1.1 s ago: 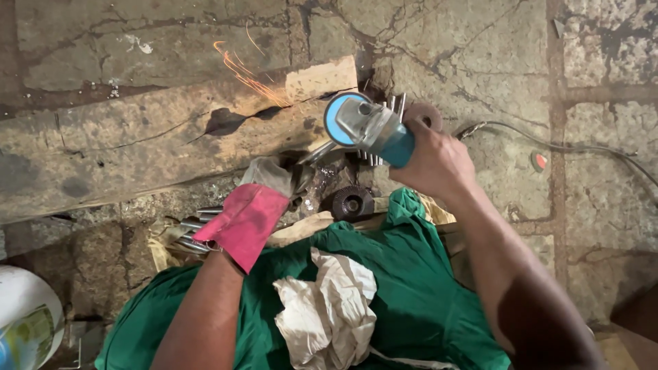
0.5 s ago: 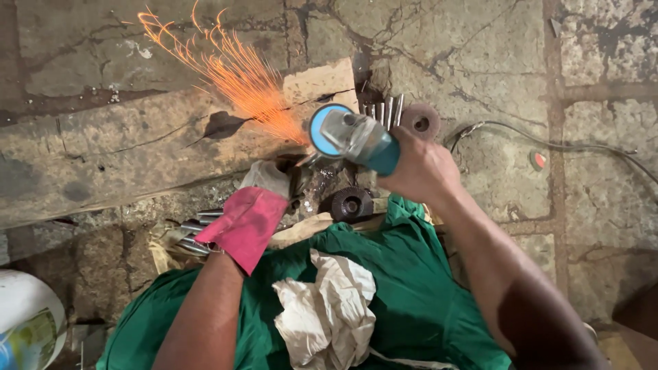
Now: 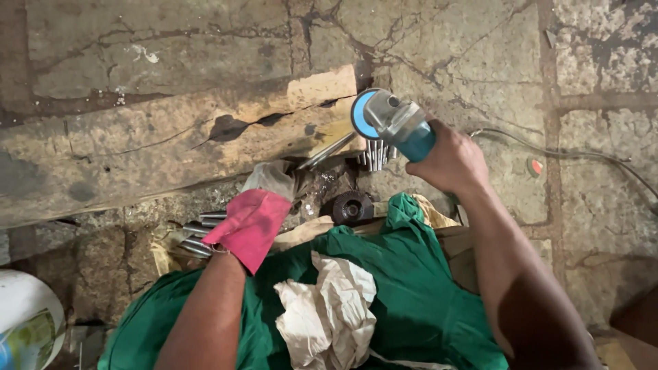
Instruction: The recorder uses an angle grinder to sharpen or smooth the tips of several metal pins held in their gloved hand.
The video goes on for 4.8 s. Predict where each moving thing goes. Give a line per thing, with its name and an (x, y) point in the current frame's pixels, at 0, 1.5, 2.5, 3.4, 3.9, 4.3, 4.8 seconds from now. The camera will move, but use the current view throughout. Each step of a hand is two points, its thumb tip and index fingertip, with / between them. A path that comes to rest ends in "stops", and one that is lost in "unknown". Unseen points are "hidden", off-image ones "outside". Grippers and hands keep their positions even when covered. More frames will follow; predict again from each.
blue angle grinder: (398, 122) (387, 122) (378, 127) (396, 121) (381, 127) (354, 147) (372, 133)
steel pin: (326, 152) (321, 154) (319, 156) (324, 151) (323, 152) (308, 163) (318, 157)
left hand: (282, 173)/(285, 172) (298, 173)/(284, 180) (297, 169)/(290, 174) (283, 177)/(280, 180) (289, 169)/(285, 178) (280, 183)/(278, 179) (286, 182)/(281, 184)
right hand: (410, 169)/(429, 118) (402, 168)/(416, 116) (393, 172)/(408, 124) (410, 165)/(429, 116) (397, 170)/(413, 123) (379, 189)/(391, 149) (391, 176)/(407, 133)

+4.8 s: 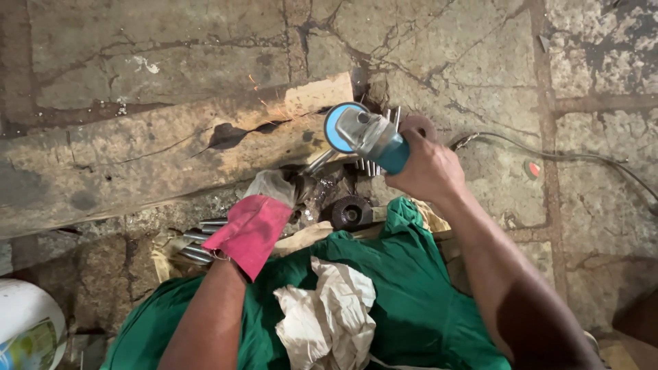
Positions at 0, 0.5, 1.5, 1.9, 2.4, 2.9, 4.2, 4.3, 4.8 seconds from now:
blue angle grinder: (371, 137) (358, 144) (373, 140) (365, 142) (357, 152) (380, 133) (379, 134) (373, 138) (364, 143)
steel pin: (320, 161) (311, 167) (317, 168) (314, 167) (309, 173) (318, 164) (318, 162) (316, 163) (311, 165)
left hand: (288, 186)/(284, 189) (290, 181)/(284, 188) (276, 201)/(278, 195) (296, 183)/(292, 183) (280, 192)/(279, 191) (272, 198)/(278, 191) (260, 219)/(261, 213) (257, 220)/(259, 214) (253, 220)/(256, 214)
right hand: (391, 178)/(405, 135) (375, 185)/(391, 151) (392, 185)/(408, 143) (382, 189)/(398, 151) (382, 194)/(393, 155) (394, 174)/(412, 131) (397, 176)/(412, 132) (395, 181)/(408, 139) (379, 187)/(393, 150)

